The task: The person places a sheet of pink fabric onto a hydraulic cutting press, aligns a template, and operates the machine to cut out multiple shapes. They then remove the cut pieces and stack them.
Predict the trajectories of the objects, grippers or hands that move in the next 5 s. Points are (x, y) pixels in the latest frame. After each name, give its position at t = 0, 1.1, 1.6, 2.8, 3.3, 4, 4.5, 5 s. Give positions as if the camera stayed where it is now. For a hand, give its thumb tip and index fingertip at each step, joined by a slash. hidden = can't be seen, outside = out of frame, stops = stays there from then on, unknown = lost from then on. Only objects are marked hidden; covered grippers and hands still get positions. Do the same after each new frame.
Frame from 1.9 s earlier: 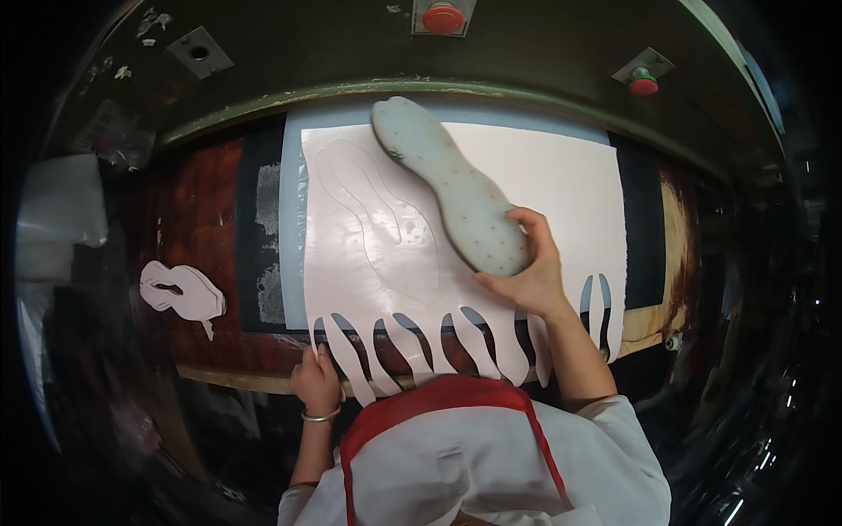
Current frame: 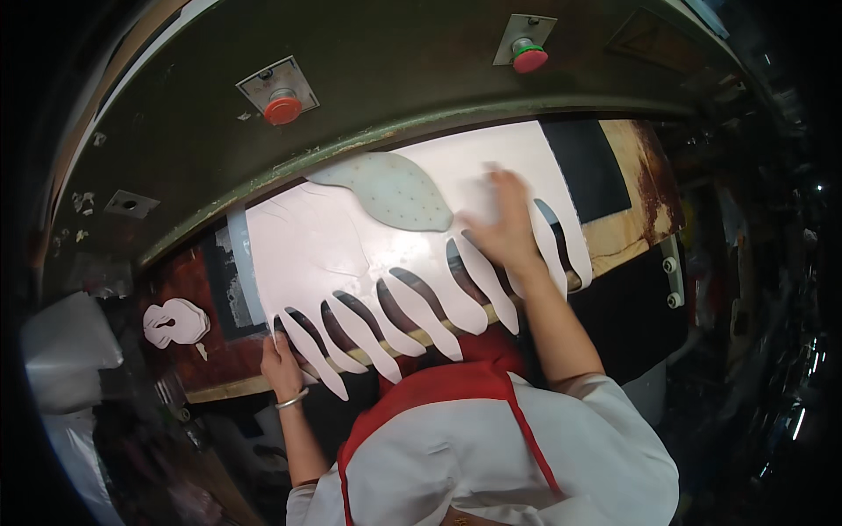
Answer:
pink fabric sheet with cut-outs: (408, 250) (397, 268) (392, 274) (400, 274) (399, 277) (393, 283) (396, 298) (422, 355)
sole-shaped cutting template: (388, 188) (444, 215) (463, 207) (432, 237) (493, 262) (502, 237) (511, 255) (519, 272)
sliding press table with cutting board: (408, 243) (393, 250) (400, 285) (401, 240) (395, 213) (398, 251) (402, 267) (413, 279)
left hand: (275, 336)/(285, 345) (283, 364)/(288, 364) (279, 356)/(284, 359) (279, 369)/(291, 378) (289, 389)/(295, 393) (275, 386)/(282, 388) (275, 380)/(276, 371) (272, 384)/(269, 372)
right hand: (473, 219)/(497, 175) (465, 269)/(510, 229) (493, 142)/(565, 114) (447, 283)/(467, 237) (509, 305)/(546, 269) (526, 291)/(574, 260) (558, 287)/(640, 278) (558, 315)/(590, 305)

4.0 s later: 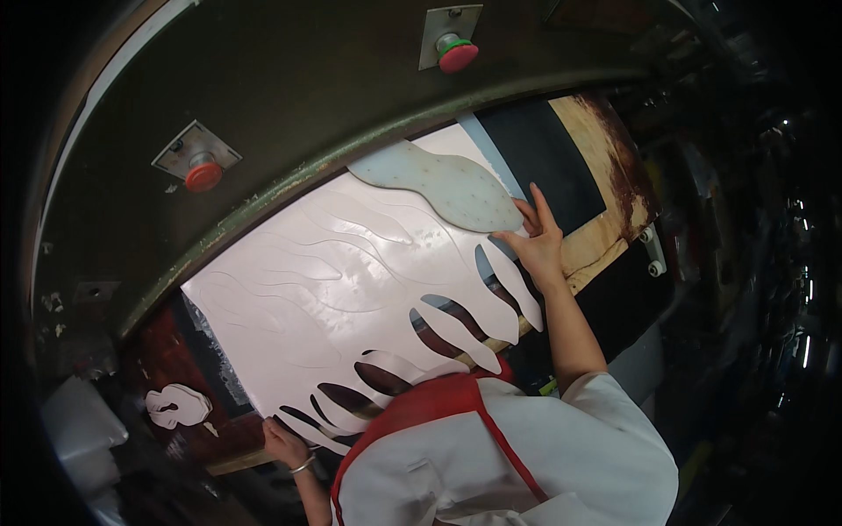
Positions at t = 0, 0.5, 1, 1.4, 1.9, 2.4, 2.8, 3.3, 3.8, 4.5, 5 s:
pink fabric sheet with cut-outs: (368, 289) (374, 303) (405, 341) (392, 310) (389, 329) (453, 396) (478, 405) (463, 427) (458, 440) (451, 462) (442, 457)
sole-shaped cutting template: (441, 184) (457, 198) (474, 213) (487, 225) (488, 292) (606, 267) (621, 310) stops
pink cut shoe pieces: hidden hidden hidden hidden hidden hidden hidden (229, 431) (507, 422) (157, 478) (447, 470)
sliding press table with cutting board: (375, 270) (386, 287) (403, 297) (416, 252) (410, 277) (398, 327) stops
left hand: (268, 420)/(278, 424) (265, 412)/(269, 407) (265, 420)/(264, 411) (259, 405)/(261, 402) (297, 452)/(293, 444) (346, 442)/(341, 433) (572, 384)/(574, 354) (229, 468)/(227, 426) (519, 439)/(527, 419) outside/(151, 510) (484, 479)/(479, 468)
right hand: (494, 235)/(529, 185) (486, 166)/(568, 118) (538, 246)/(570, 224) (536, 257)/(534, 259) (499, 332)/(517, 283) (600, 307)/(621, 277) (584, 354)/(581, 328) (578, 359)/(575, 348) (530, 409)/(509, 384) (543, 390)/(542, 382) (484, 455)/(465, 426)

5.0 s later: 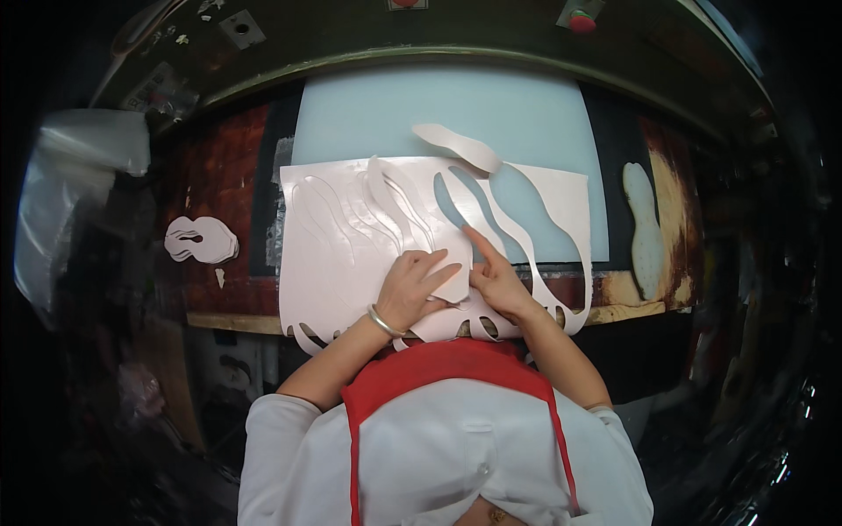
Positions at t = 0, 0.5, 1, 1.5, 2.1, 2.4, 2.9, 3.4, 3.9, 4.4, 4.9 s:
pink fabric sheet with cut-outs: (428, 243) (441, 260) (451, 256) (452, 250) (468, 252) (463, 249) (473, 241) (452, 256) (352, 351) (308, 486) (394, 500)
pink cut shoe pieces: (428, 243) (295, 128) (339, 257) (230, 201) (97, 237) (194, 245) stops
left hand: (452, 304)/(458, 264) (249, 119)/(276, 111) (362, 300)/(369, 270) (211, 207)/(223, 194) (77, 251)/(84, 242) (211, 249)/(207, 227) (274, 284)/(248, 263) (347, 392)/(349, 385) (286, 513)/(286, 510) outside (498, 455)/(498, 451)
right hand: (466, 275)/(465, 233) (470, 268)/(468, 249) (406, 310)/(409, 311) (399, 286)/(398, 294) (418, 292)/(413, 294) (447, 283)/(437, 273) (600, 273)/(609, 263) (563, 234)/(569, 212) (412, 351)/(404, 334) outside (401, 522)/(398, 517)

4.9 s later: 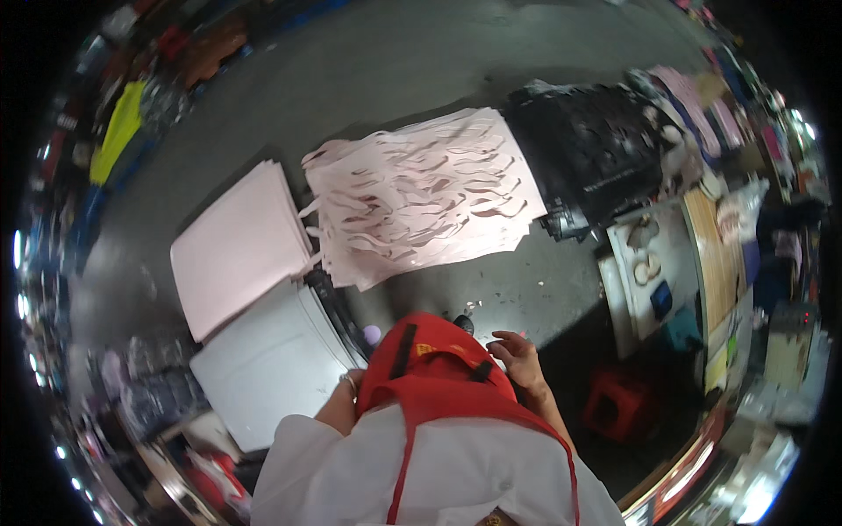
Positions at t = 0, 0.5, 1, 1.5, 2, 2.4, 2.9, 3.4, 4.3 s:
uncut pink fabric sheet: (239, 247) (239, 247) (244, 255) (243, 249) (219, 240) (184, 242) (110, 262) (407, 418) (636, 484)
left hand: (369, 371)/(370, 372) (344, 322)/(350, 322) (316, 285)/(320, 286) (307, 286)/(319, 286) (261, 283)/(266, 281) (198, 305)/(204, 304) (178, 272)/(190, 296) outside outside
right hand: (490, 349)/(489, 338) (465, 340)/(467, 332) (420, 353)/(429, 351) (399, 318)/(406, 319) (410, 323)/(416, 323) (424, 314)/(433, 316) (404, 297)/(405, 297) (550, 423)/(541, 411) (553, 521)/(565, 497)

